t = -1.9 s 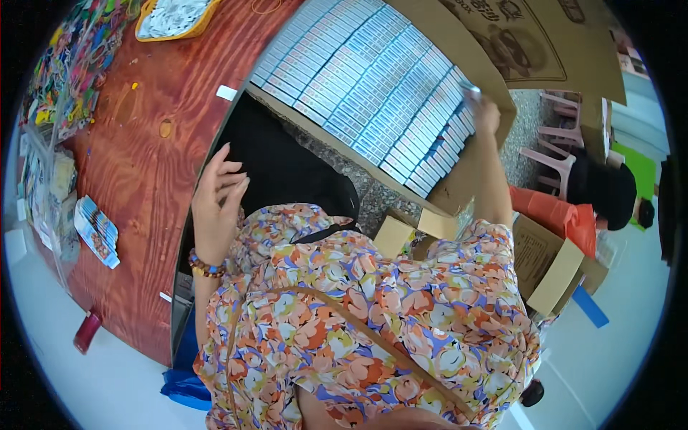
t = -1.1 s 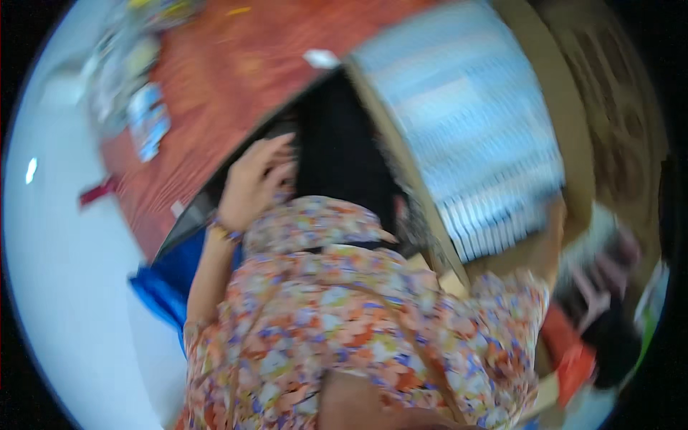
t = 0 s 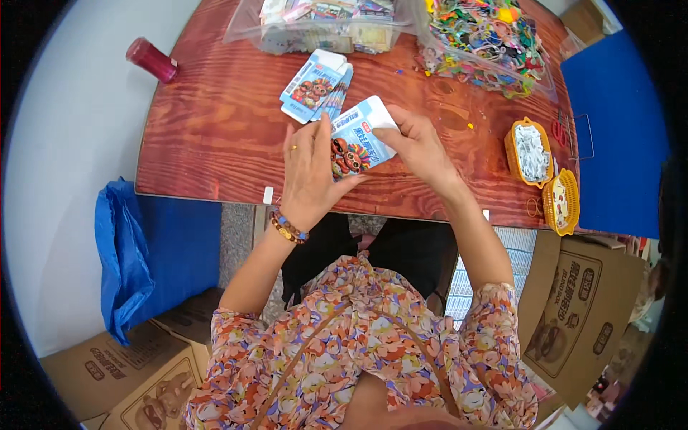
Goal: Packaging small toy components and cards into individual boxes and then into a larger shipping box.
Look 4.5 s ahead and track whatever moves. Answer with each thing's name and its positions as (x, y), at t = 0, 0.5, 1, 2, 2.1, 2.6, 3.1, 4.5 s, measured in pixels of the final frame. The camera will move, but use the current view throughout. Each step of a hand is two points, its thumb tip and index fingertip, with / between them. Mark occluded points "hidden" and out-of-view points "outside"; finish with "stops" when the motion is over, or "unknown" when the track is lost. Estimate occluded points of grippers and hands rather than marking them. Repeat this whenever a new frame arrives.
small blue cartoon box: (358, 140) (352, 142) (362, 172) (367, 200) (368, 199) (370, 201) (375, 206) (339, 154)
left hand: (360, 178)/(327, 113) (363, 169)/(330, 125) (352, 183)/(333, 144) (358, 202)/(353, 162) (358, 200)/(351, 160) (364, 202)/(360, 156) (368, 206)/(367, 165) (351, 177)/(314, 121)
right hand: (374, 133)/(363, 123) (386, 150)/(403, 124) (386, 158)/(380, 142) (387, 169)/(374, 159) (388, 168)/(375, 159) (387, 180)/(373, 163) (389, 192)/(377, 170) (345, 4)/outside

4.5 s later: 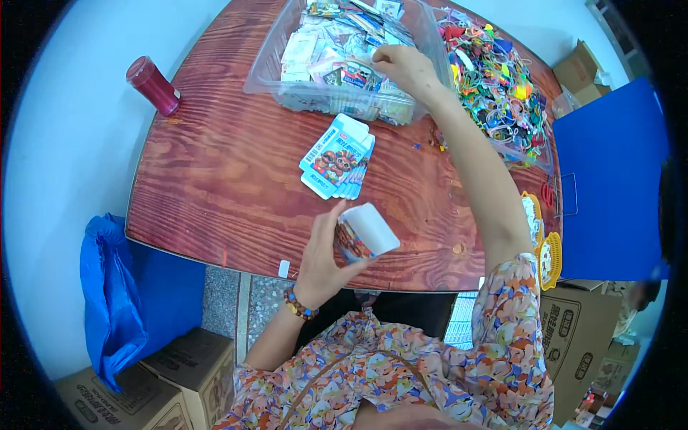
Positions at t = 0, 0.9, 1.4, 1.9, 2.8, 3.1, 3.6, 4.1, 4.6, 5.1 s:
small blue cartoon box: (362, 234) (371, 218) (393, 224) (391, 214) (391, 214) (417, 206) (425, 194) (429, 172) (427, 191) (418, 183)
wrapped picture card: (373, 57) (415, 141) (424, 200) hidden hidden hidden hidden hidden hidden hidden
left hand: (373, 258)/(341, 201) (381, 241)/(350, 196) (402, 244)/(376, 198) (386, 238)/(371, 192) (389, 238)/(377, 189) (412, 228)/(404, 179) (420, 220)/(412, 170) (424, 197)/(416, 150) (412, 209)/(420, 165) (413, 208)/(405, 161)
right hand: (375, 66)/(379, 59) (435, 134)/(442, 117) (449, 207)/(466, 197) (429, 221)/(431, 212) (465, 112)/(465, 116) (466, 121)/(467, 122) (469, 125)/(466, 122) (465, 154)/(461, 154) (461, 116)/(460, 112) (492, 100)/(487, 102)

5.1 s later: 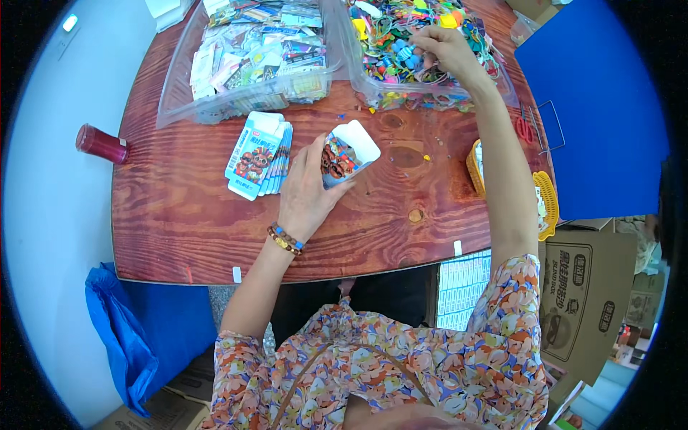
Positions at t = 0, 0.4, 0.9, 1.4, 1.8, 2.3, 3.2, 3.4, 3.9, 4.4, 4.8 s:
small blue cartoon box: (346, 155) (348, 158) (346, 164) (366, 174) (400, 195) (441, 206) (445, 200) (444, 199) (470, 207) (490, 206) (473, 186)
blue flower-shaped toy: (406, 54) (362, 131) (343, 149) hidden hidden hidden hidden hidden hidden hidden hidden
small white sachet: hidden hidden hidden hidden hidden (498, 168) (509, 156) (505, 157) (499, 163) (501, 168) (512, 160)
left hand: (349, 182)/(323, 136) (354, 183)/(327, 135) (360, 188)/(322, 138) (368, 197)/(347, 152) (395, 220)/(387, 170) (430, 228)/(434, 178) (436, 223)/(438, 171) (434, 223)/(436, 171) (458, 234)/(470, 179) (476, 235)/(494, 180) (464, 212)/(467, 159)
right hand: (412, 38)/(408, 42) (379, 108)/(371, 115) (351, 139)/(352, 141) (395, 161)/(392, 148) (493, 176)/(498, 171) (507, 167)/(501, 161) (514, 155)/(509, 155) (510, 154)/(507, 151) (511, 149)/(508, 148) (514, 152)/(511, 149) (519, 169)/(520, 167)

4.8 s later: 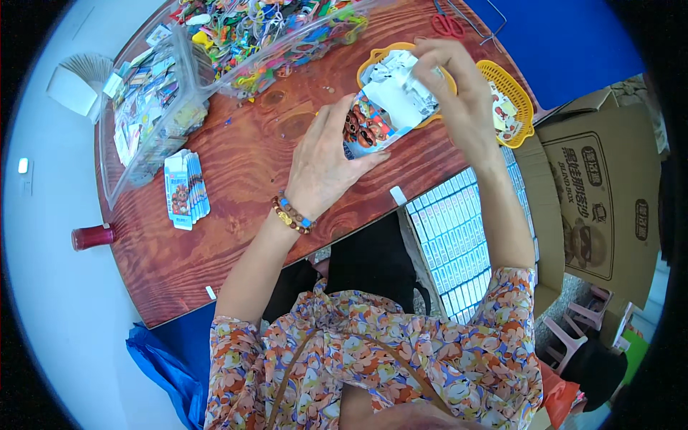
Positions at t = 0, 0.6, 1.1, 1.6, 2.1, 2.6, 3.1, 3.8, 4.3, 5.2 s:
small blue cartoon box: (376, 121) (369, 137) (368, 148) (346, 154) (295, 162) (272, 170) (273, 215) (282, 233) (287, 238) (298, 239)
small cream packet with red spot: hidden hidden (484, 105) (350, 130) hidden hidden hidden hidden hidden hidden
left hand: (380, 155)/(350, 95) (372, 168)/(347, 110) (368, 179)/(346, 121) (355, 180)/(318, 128) (319, 183)/(264, 152) (295, 186)/(234, 166) (270, 222)/(255, 195) (275, 233)/(252, 211) (284, 231)/(260, 202) (285, 233)/(273, 206)
right hand: (417, 73)/(419, 69) (496, 80)/(496, 79) (481, 104)/(492, 104) (368, 127)/(365, 117) (320, 177)/(311, 157) (286, 183)/(281, 164) (285, 197)/(272, 179) (284, 209)/(272, 203) (292, 213)/(276, 207) (322, 225)/(298, 198)

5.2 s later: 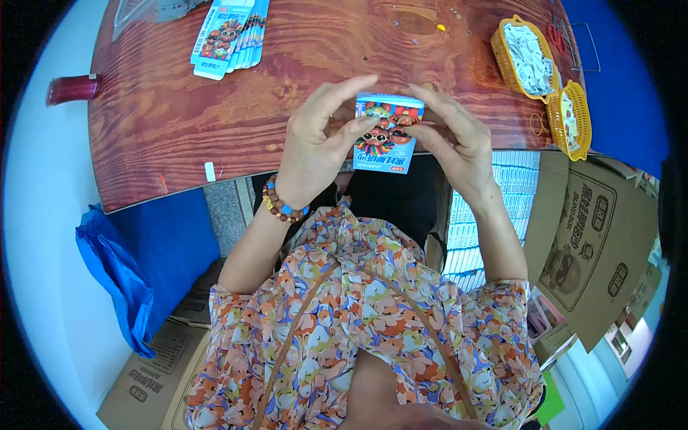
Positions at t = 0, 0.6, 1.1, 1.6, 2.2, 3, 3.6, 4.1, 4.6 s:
small blue cartoon box: (386, 133) (408, 156) (527, 276) (515, 272) (514, 271) (501, 277) (504, 277) (503, 271) (497, 266)
left hand: (376, 120)/(375, 84) (386, 143)/(396, 121) (440, 190)/(459, 158) (440, 185)/(459, 162) (438, 187)/(456, 165) (427, 181)/(445, 162) (428, 180)/(443, 162) (430, 181)/(446, 164) (422, 179)/(438, 160)
right hand: (415, 131)/(410, 90) (428, 147)/(424, 122) (530, 276)/(533, 272) (515, 275)/(519, 274) (516, 271)/(519, 271) (504, 270)/(509, 265) (506, 266)/(508, 260) (503, 267)/(512, 260) (504, 262)/(502, 267)

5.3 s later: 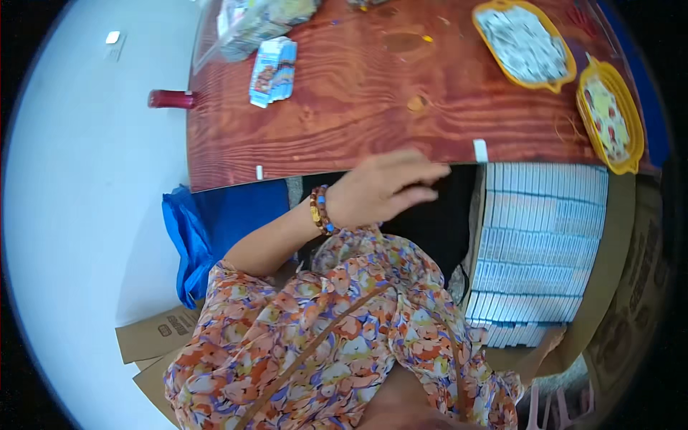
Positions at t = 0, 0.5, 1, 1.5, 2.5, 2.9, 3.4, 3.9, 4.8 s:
small blue cartoon box: (267, 73) (282, 71) (298, 103) (315, 99) (304, 120) (307, 131) (313, 136) (320, 134) (322, 67)
left hand: (419, 181)/(429, 158) (296, 84)/(267, 68) (320, 132)/(282, 91) (330, 115)/(307, 99) (315, 130)/(306, 102) (316, 135)/(304, 105) (321, 137)/(308, 100) (322, 134)/(318, 101) (295, 107)/(283, 82)
right hand: (564, 335)/(572, 335) (610, 259)/(622, 245) (314, 76)/(318, 54) (337, 102)/(337, 79) (312, 78)/(312, 79) (320, 98)/(318, 95) (332, 106)/(325, 99) (345, 113)/(332, 97) (336, 62)/(333, 53)

